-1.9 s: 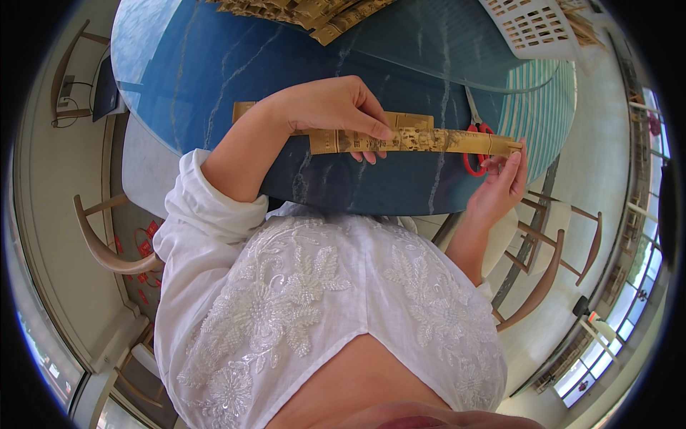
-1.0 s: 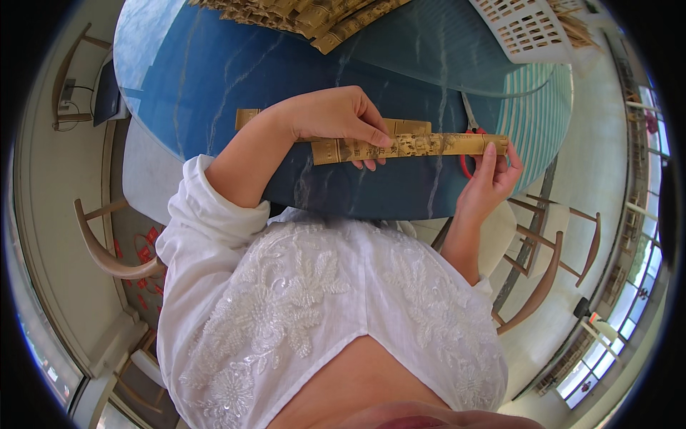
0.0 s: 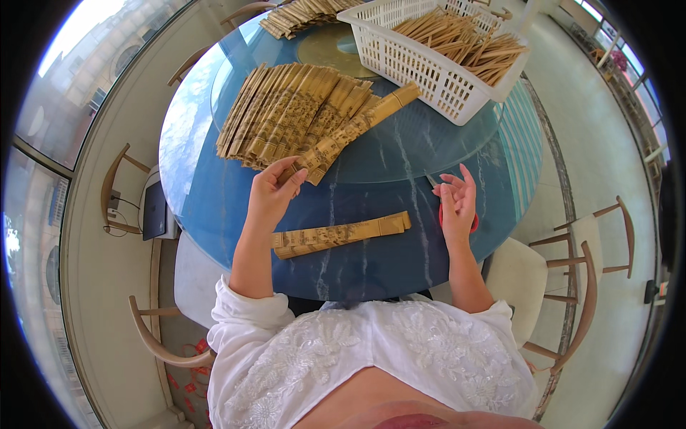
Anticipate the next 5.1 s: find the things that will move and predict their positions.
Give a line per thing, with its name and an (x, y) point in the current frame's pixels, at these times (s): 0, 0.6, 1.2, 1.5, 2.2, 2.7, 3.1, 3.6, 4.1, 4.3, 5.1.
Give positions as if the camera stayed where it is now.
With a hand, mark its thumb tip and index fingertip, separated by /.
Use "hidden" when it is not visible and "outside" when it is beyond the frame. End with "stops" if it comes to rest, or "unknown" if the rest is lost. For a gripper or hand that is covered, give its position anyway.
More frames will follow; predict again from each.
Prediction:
gold printed paper chopstick sleeve: (352, 130) (264, 109) hidden hidden hidden hidden hidden hidden hidden hidden hidden
gold printed paper chopstick sleeve: (343, 235) (343, 235) (341, 233) (340, 233) (336, 233) (333, 232) (325, 236) stops
stack of gold paper chopstick sleeves: (341, 234) (341, 234) (339, 235) (339, 233) (337, 235) (334, 233) (325, 237) stops
pair of wooden chopsticks: hidden hidden hidden hidden hidden (468, 48) (394, 129) (352, 186) (402, 167) (424, 146) (374, 142)
left hand: (304, 170)/(298, 156) (256, 137)/(244, 133) (356, 236)/(357, 218) (360, 245)/(362, 221) (360, 248)/(362, 223) (365, 245)/(360, 220) (344, 185)/(355, 168) (318, 162)/(333, 160) (334, 176)/(341, 178) (350, 192)/(358, 198) (368, 214)/(373, 213)
right hand: (442, 186)/(460, 164) (426, 194)/(436, 173) (461, 64)/(461, 48) (452, 64)/(449, 54) (450, 76)/(452, 77) (490, 54)/(494, 57) (436, 172)/(430, 182) (389, 215)/(380, 221) (381, 189)/(376, 180) (403, 160)/(397, 162) (366, 191)/(357, 180)

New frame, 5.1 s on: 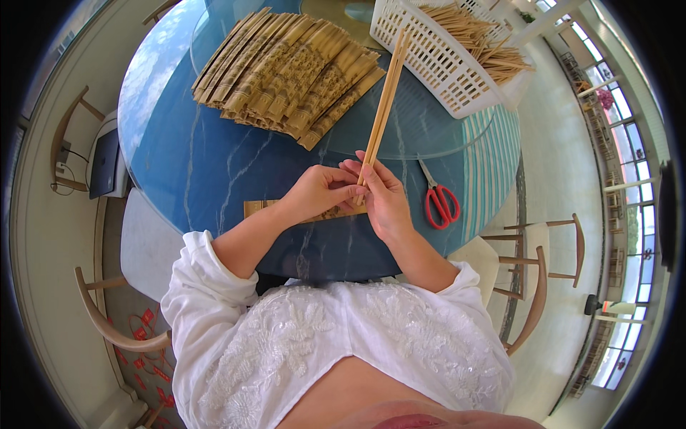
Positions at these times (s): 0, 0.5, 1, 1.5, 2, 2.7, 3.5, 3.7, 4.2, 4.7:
gold printed paper chopstick sleeve: (319, 211) (319, 211) (325, 205) (330, 205) (331, 205) (332, 204) (326, 200) (326, 198) (329, 197) (316, 194)
pair of wooden chopsticks: (382, 116) (391, 123) (421, 160) (430, 213) (426, 219) (422, 218) (418, 218) (416, 218) (403, 210) (399, 202)
left hand: (360, 189)/(364, 189) (363, 198)/(366, 197) (356, 214)/(366, 196) (362, 214)/(370, 198) (376, 207)/(379, 198) (379, 207)/(379, 201) (379, 205)/(376, 201) (378, 207)/(376, 202) (375, 195)/(376, 185) (352, 196)/(350, 191)
right hand: (366, 165)/(354, 152) (377, 165)/(361, 145) (443, 205)/(446, 184) (461, 237)/(461, 220) (458, 239)/(457, 225) (458, 237)/(456, 224) (458, 235)/(454, 221) (457, 234)/(452, 219) (441, 221)/(435, 208) (441, 212)/(436, 197)

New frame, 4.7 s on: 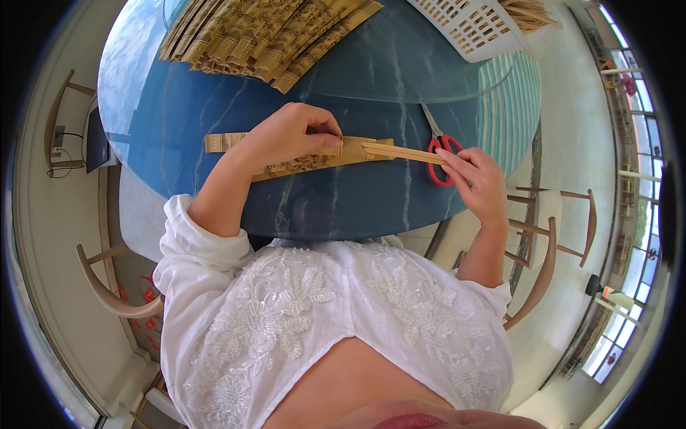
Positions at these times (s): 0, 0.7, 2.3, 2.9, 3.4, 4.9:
gold printed paper chopstick sleeve: (292, 145) (292, 145) (342, 148) (341, 137) (379, 116) outside
pair of wooden chopsticks: (397, 152) (388, 140) (439, 123) hidden hidden hidden
left hand: (338, 145)/(338, 139) (342, 141)/(340, 135) (332, 150)/(331, 155) (326, 140)/(323, 145) (297, 117)/(302, 126) (186, 58)/(179, 44)
right hand: (447, 168)/(441, 150) (441, 141)/(440, 126) (458, 116)/(429, 111) (456, 109)/(439, 106) (490, 120)/(474, 114) (466, 111)/(448, 99)

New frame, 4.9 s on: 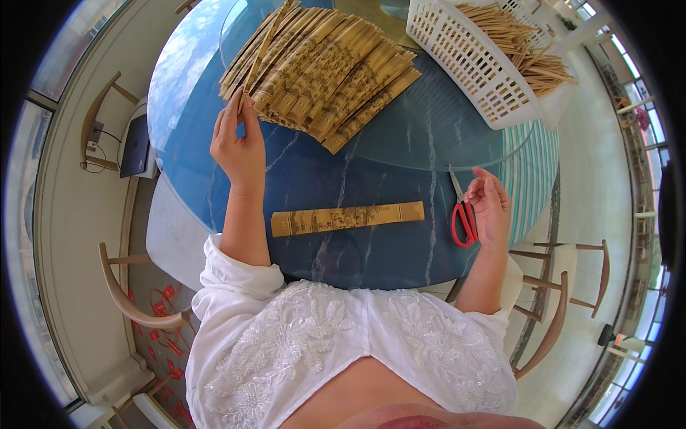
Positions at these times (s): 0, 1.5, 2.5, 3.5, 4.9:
gold printed paper chopstick sleeve: (348, 218) (350, 216) (350, 215) (348, 213) (366, 234)
stack of gold paper chopstick sleeves: (348, 219) (351, 217) (350, 216) (349, 214) (366, 235)
left hand: (248, 104)/(242, 88) (354, 232)/(358, 204) (356, 229)/(361, 204) (357, 228)/(361, 204) (385, 162)/(403, 147)
right hand: (487, 179)/(473, 168) (507, 75)/(505, 86) (508, 75)/(507, 88) (513, 73)/(510, 89) (475, 230)/(466, 235)

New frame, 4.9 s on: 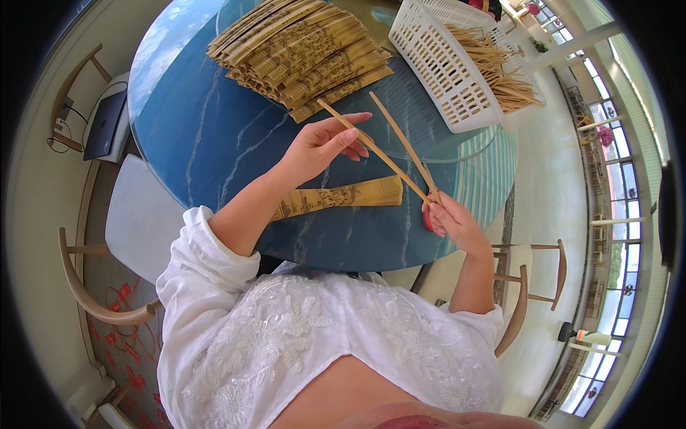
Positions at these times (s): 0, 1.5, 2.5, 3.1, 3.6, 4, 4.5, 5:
gold printed paper chopstick sleeve: (330, 197) (330, 197) (339, 193) (330, 196) (313, 208) stops
stack of gold paper chopstick sleeves: (330, 198) (330, 198) (337, 196) (328, 196) (310, 208) stops
pair of wooden chopsticks: (396, 153) (375, 164) (438, 193) (432, 192) (430, 207) (427, 228) (418, 244) (417, 245)
left hand: (354, 131)/(370, 122) (372, 145)/(380, 157) (353, 212)/(362, 182) (325, 208)/(342, 187) (311, 220)/(329, 200) (361, 226)/(370, 216) (369, 227)/(374, 220) (371, 228)/(375, 221)
right hand: (435, 203)/(426, 210) (404, 215)/(391, 199) (457, 233)/(458, 216) (453, 232)/(454, 214) (456, 245)/(457, 228) (457, 260)/(457, 244) (451, 268)/(449, 253) (452, 268)/(449, 253)

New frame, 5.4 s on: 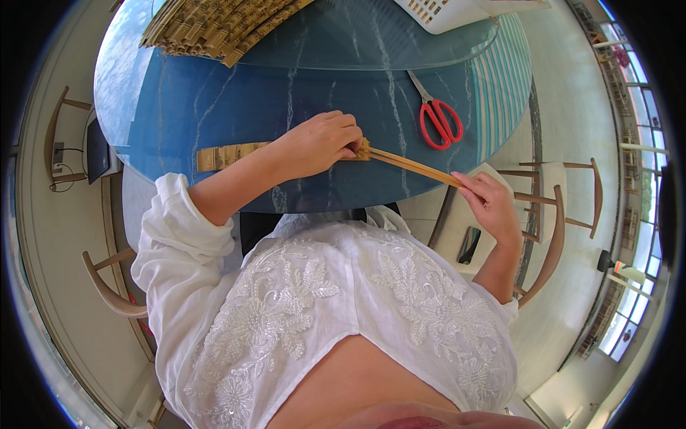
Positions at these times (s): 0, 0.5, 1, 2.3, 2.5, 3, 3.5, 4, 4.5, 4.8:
gold printed paper chopstick sleeve: (284, 154) (283, 155) (282, 155) (294, 60) (274, 74) (264, 84) (264, 84) (272, 96) (293, 107) (296, 104)
pair of wooden chopsticks: (416, 167) (409, 164) (397, 157) (393, 116) (378, 127) (371, 144) (359, 169) (355, 171) hidden hidden
left hand: (353, 158)/(353, 149) (354, 158)/(352, 151) (350, 156)/(346, 146) (326, 136)/(324, 125) (301, 108)/(308, 114) (299, 114)/(304, 118) (288, 119)/(293, 125) (294, 125)/(297, 134) (307, 142)/(317, 146) (308, 143)/(317, 147)
right hand: (462, 190)/(455, 173) (459, 181)/(449, 166) (450, 171)/(439, 154) (401, 134)/(398, 110) (387, 145)/(384, 120) (367, 150)/(366, 115) (381, 184)/(367, 150) (370, 190)/(357, 153) (363, 205)/(346, 168) (356, 205)/(339, 172)

